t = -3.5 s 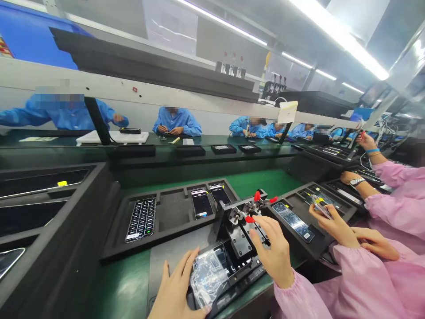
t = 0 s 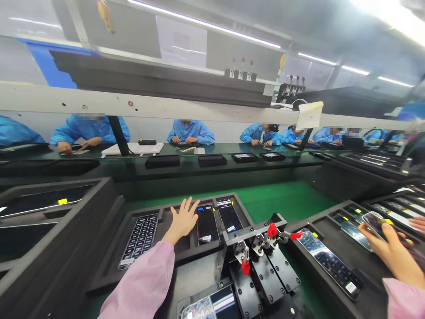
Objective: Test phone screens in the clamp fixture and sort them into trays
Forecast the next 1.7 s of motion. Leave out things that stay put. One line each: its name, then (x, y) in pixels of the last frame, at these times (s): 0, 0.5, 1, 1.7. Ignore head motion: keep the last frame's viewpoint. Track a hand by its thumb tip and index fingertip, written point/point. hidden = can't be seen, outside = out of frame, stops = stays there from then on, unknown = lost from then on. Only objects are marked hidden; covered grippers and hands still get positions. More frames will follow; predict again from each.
red toggle clamp lever: (245, 267) (245, 267) (246, 267) (250, 230)
left hand: (194, 214)/(199, 202) outside/(142, 296) outside outside/(173, 318)
right hand: (392, 236)/(364, 231) (275, 292)/(284, 275) (245, 273)/(251, 247) (265, 270)/(282, 245)

